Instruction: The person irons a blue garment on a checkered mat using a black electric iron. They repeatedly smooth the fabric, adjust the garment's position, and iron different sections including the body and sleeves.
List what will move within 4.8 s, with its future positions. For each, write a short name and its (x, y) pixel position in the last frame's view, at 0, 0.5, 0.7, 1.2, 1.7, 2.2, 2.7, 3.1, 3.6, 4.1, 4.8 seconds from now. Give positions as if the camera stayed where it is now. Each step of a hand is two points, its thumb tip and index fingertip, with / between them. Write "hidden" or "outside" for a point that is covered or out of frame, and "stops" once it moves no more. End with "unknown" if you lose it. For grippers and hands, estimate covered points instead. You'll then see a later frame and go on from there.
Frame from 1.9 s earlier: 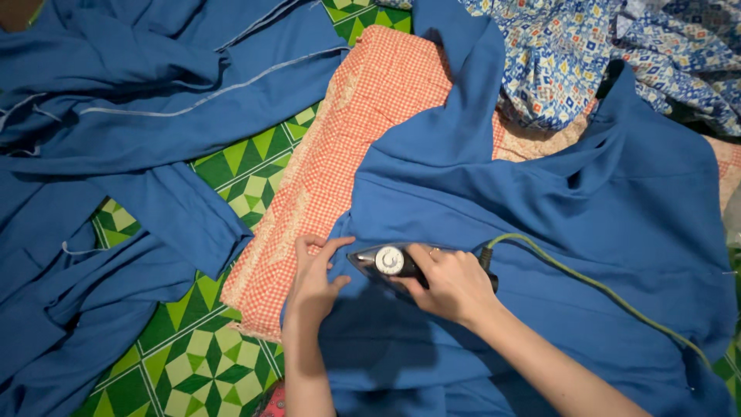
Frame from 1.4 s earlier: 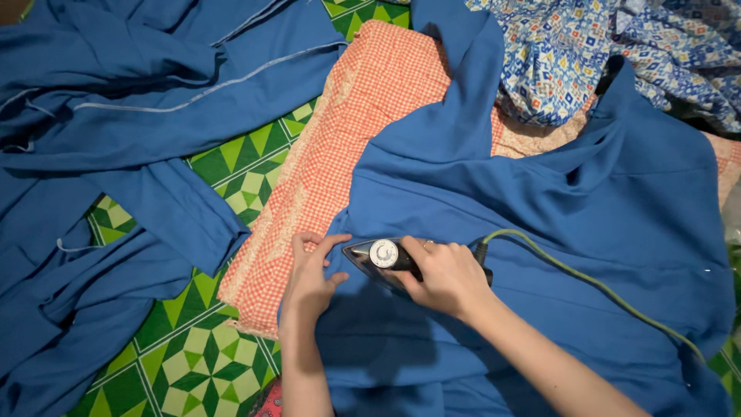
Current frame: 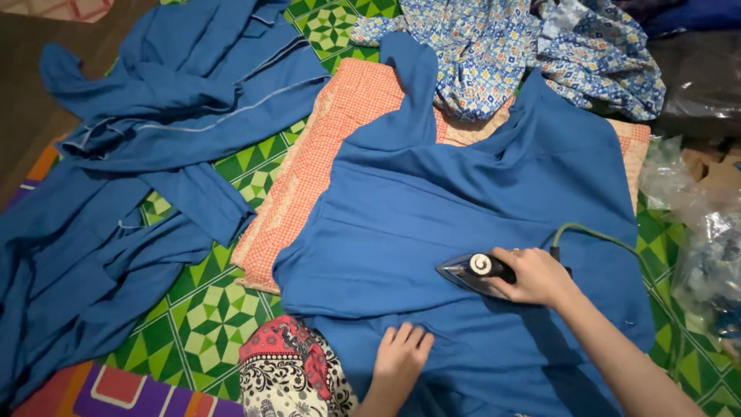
black electric iron: (489, 276) (532, 289) (493, 289) (510, 298) (470, 295) (467, 295) (469, 291) (458, 290) (443, 297) (449, 266) (497, 295)
blue long-sleeved garment: (463, 237) (461, 246) (463, 244) (459, 244) (462, 245) (465, 244) (465, 246) (464, 244) (466, 253) (483, 244) (467, 242)
left hand: (421, 350)/(428, 334) (438, 360)/(438, 355) (443, 364)/(441, 359) (451, 370)/(448, 365) (461, 374)/(450, 359) (288, 265)/(278, 281) (294, 267)/(303, 261) (297, 281)/(304, 274) (292, 270)/(265, 260) (355, 363)/(360, 350) (393, 358)/(399, 329)
right hand: (488, 281)/(494, 258) (535, 296)/(531, 270) (491, 294)/(492, 269) (511, 305)/(507, 280) (468, 302)/(469, 277) (463, 301)/(464, 274) (467, 301)/(468, 278) (452, 307)/(455, 283) (426, 306)/(435, 284) (437, 273)/(450, 252) (498, 300)/(493, 274)

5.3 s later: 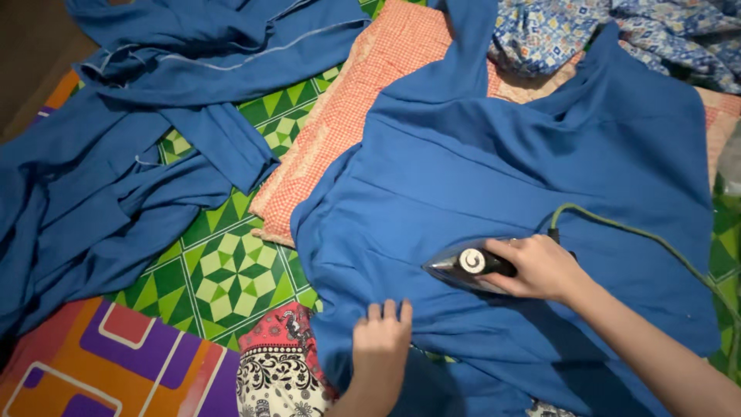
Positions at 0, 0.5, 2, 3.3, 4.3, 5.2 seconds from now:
black electric iron: (484, 266) (469, 269) (397, 248) (366, 241) (468, 263) (535, 275)
left hand: (402, 326)/(404, 303) (327, 253)/(333, 233) (319, 265)/(323, 226) (319, 254)/(301, 236) (318, 253)/(316, 241) (299, 247)/(294, 243)
right hand: (485, 276)/(487, 247) (466, 281)/(470, 253) (384, 264)/(397, 240) (351, 255)/(365, 231) (466, 271)/(475, 242) (532, 282)/(543, 250)

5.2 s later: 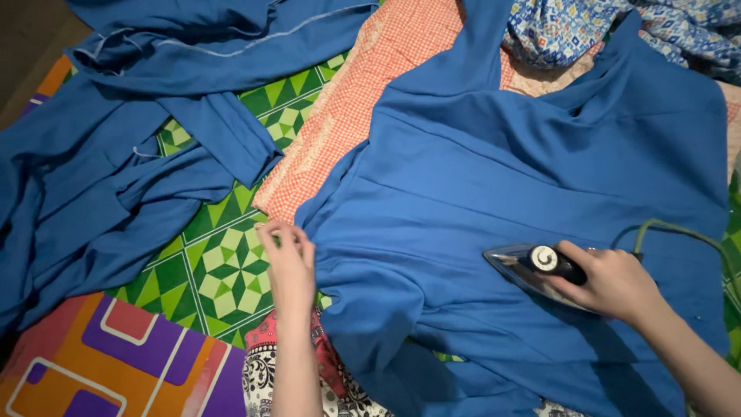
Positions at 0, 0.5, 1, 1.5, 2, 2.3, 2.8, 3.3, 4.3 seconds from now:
black electric iron: (548, 272) (520, 265) (516, 263) (516, 261) (467, 249) (483, 254) (516, 257) (491, 258) (553, 273)
left hand: (303, 241)/(299, 237) (252, 266)/(230, 251) (313, 249)/(326, 237) (188, 275)/(189, 266) (311, 246)/(306, 241) (301, 248)/(299, 241) (183, 265)/(187, 259) (310, 255)/(310, 240) (370, 254)/(366, 249)
right hand: (544, 280)/(556, 247) (516, 273)/(525, 242) (512, 271)/(523, 243) (509, 271)/(522, 244) (454, 255)/(470, 231) (475, 261)/(490, 236) (508, 264)/(523, 239) (483, 265)/(499, 239) (545, 280)/(558, 249)

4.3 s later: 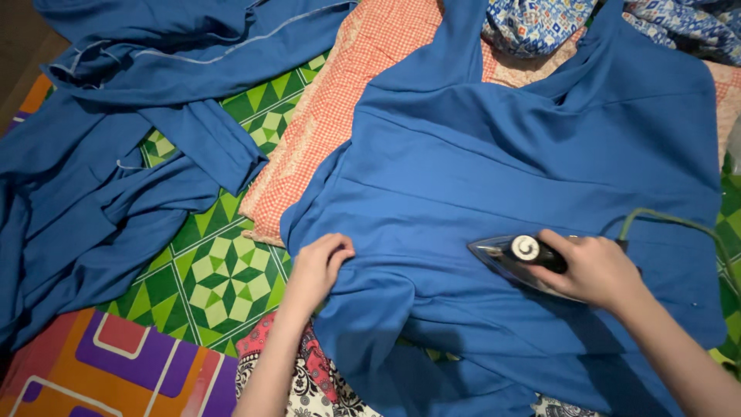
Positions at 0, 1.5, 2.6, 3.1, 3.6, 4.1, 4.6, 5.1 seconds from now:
black electric iron: (535, 262) (558, 265) (551, 269) (607, 268) (669, 262) outside outside outside
blue long-sleeved garment: (504, 214) (500, 215) (500, 217) (499, 218) (498, 221) (487, 215) (475, 211) (472, 210)
left hand: (351, 251)/(347, 246) (344, 285)/(340, 261) (440, 313)/(434, 269) (432, 268)/(436, 260) (459, 304)/(468, 286) (543, 278)/(555, 267) (547, 290)/(564, 269) (625, 302)/(641, 288)
right hand: (527, 269)/(540, 238) (560, 274)/(571, 245) (552, 280)/(559, 248) (605, 270)/(624, 239) (674, 256)/(696, 238) outside outside outside

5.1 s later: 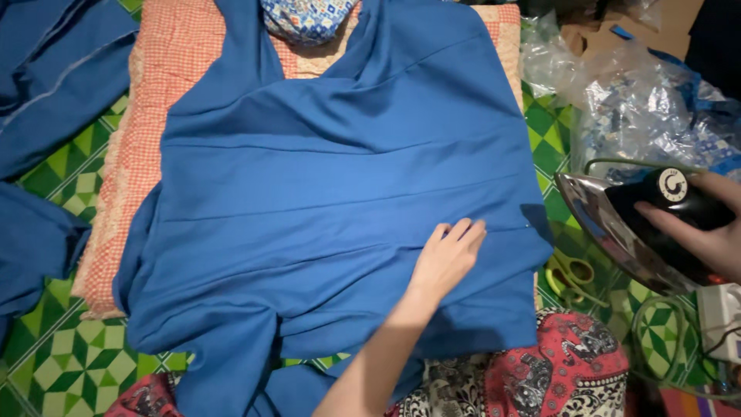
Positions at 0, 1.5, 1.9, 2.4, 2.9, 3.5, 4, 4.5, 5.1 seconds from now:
black electric iron: (644, 226) (491, 248) (489, 249) (487, 245) (477, 247) (468, 247) (463, 246) (450, 251) (450, 250)
left hand: (468, 249)/(475, 232) (415, 273)/(404, 244) (377, 266)/(382, 247) (373, 288)/(373, 266) (376, 296)/(372, 283) (367, 256)/(363, 244) (349, 266)/(342, 237) (344, 269)/(331, 223) (357, 274)/(349, 226)
right hand: (646, 214)/(665, 194) (490, 259)/(495, 227) (487, 262)/(493, 227) (485, 259)/(492, 225) (477, 259)/(481, 226) (466, 259)/(470, 221) (460, 260)/(466, 222) (447, 261)/(451, 223) (447, 260)/(453, 224)

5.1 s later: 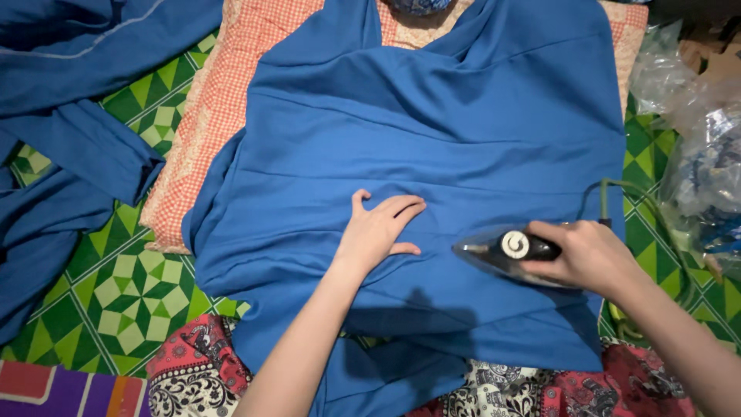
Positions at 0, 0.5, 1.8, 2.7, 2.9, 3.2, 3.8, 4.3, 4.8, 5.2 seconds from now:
black electric iron: (521, 253) (498, 246) (456, 245) (426, 235) (422, 235) (415, 233) (418, 233) (411, 234) (404, 238) (406, 231)
blue long-sleeved garment: (424, 188) (422, 189) (415, 191) (419, 189) (417, 190) (422, 191) (416, 185) (400, 183) (415, 187) (412, 185)
left hand: (417, 254)/(421, 204) (409, 251)/(414, 200) (332, 192)/(323, 180) (293, 220)/(284, 205) (305, 223)/(298, 207) (245, 214)/(243, 202) (234, 194)/(219, 161) (211, 219)/(182, 158) (228, 217)/(196, 185) (228, 238)/(218, 202)
right hand: (516, 261)/(530, 227) (491, 256)/(506, 223) (450, 252)/(461, 218) (416, 245)/(429, 211) (412, 245)/(424, 210) (406, 246)/(418, 212) (413, 243)/(426, 211) (405, 249)/(416, 213) (399, 249)/(409, 213) (400, 245)/(410, 210)

